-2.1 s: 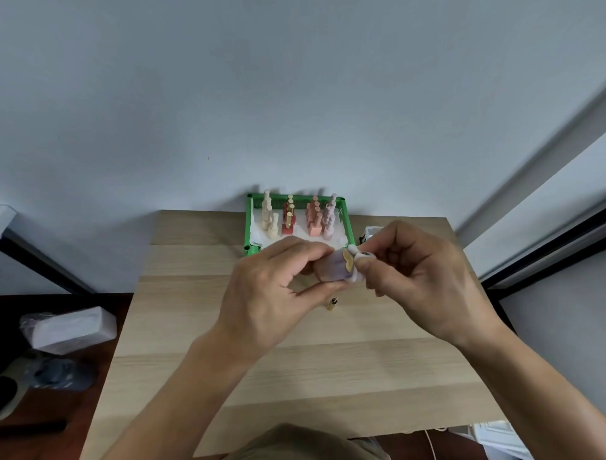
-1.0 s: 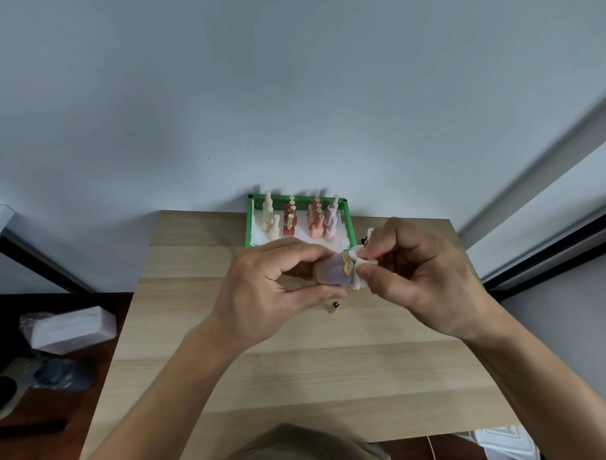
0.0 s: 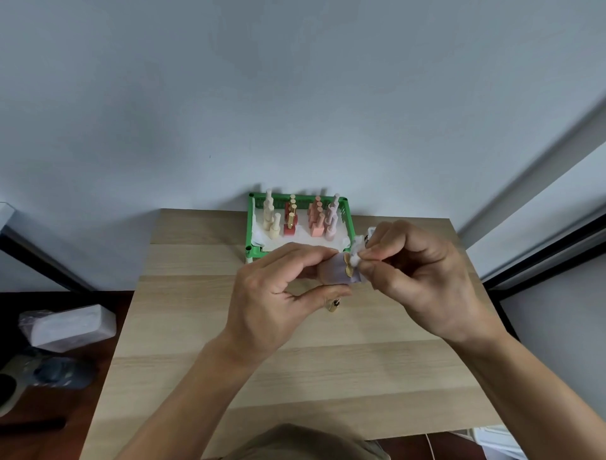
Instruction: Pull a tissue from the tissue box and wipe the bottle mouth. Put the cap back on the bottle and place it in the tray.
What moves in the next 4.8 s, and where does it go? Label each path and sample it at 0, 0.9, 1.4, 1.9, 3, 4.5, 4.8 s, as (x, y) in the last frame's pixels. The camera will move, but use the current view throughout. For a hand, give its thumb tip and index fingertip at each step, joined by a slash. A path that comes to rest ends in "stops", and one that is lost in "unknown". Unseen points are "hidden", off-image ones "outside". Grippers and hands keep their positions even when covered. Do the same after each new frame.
lilac nail polish bottle: (337, 269) (330, 268) (323, 272) (334, 277) (301, 301) (302, 326) (302, 327)
crumpled white tissue: (357, 260) (360, 250) (357, 279) (376, 279) (373, 305) (381, 324) (382, 323)
left hand: (345, 288)/(326, 253) (334, 288)/(323, 245) (329, 286)/(310, 240) (341, 293)/(322, 248) (310, 314)/(303, 291) (302, 340)/(303, 326) (305, 339)/(303, 323)
right hand: (360, 262)/(368, 265) (376, 250)/(369, 241) (367, 268)/(354, 263) (386, 263)/(368, 254) (382, 313)/(378, 302) (389, 329)/(387, 326) (405, 323)/(393, 320)

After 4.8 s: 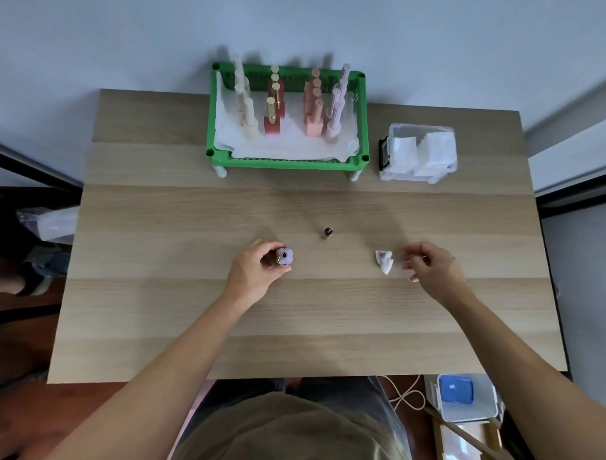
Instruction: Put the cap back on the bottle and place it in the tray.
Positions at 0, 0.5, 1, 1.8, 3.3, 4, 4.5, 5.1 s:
gold brush cap: (327, 233) (327, 233) (326, 232) (331, 230) (311, 242) (301, 246) (301, 250) (300, 252)
right hand: (416, 259)/(401, 254) (352, 242)/(344, 227) (321, 242)/(326, 230) (330, 244)/(336, 233) (313, 246)/(311, 241) (306, 246)/(311, 244) (305, 255)/(309, 238) (306, 255)/(313, 242)

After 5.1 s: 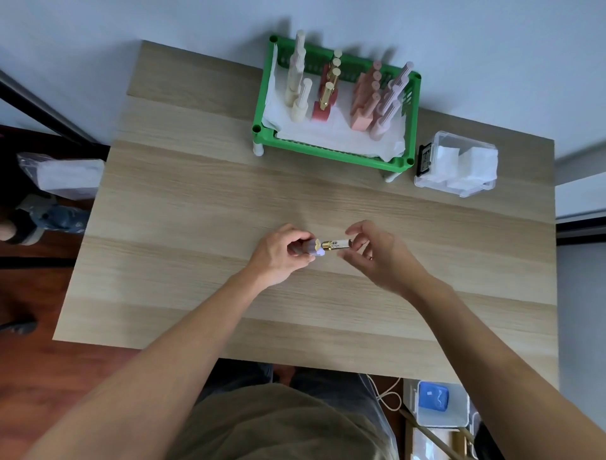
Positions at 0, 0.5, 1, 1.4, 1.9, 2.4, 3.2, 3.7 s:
lilac nail polish bottle: (312, 247) (311, 247) (310, 248) (311, 246) (313, 245) (331, 240) (348, 129) (335, 129)
gold brush cap: (335, 245) (334, 246) (332, 245) (333, 241) (333, 240) (344, 234) (364, 111) (346, 112)
left hand: (309, 259)/(313, 243) (309, 260)/(313, 244) (309, 259)/(313, 244) (313, 258)/(315, 240) (313, 262)/(313, 234) (283, 232)/(270, 201) stops
right hand: (341, 249)/(348, 237) (343, 227)/(353, 259) (338, 242)/(344, 248) (331, 246)/(339, 240) (335, 246)/(336, 236) (342, 240)/(344, 231) (363, 115)/(365, 112) (344, 117)/(346, 112)

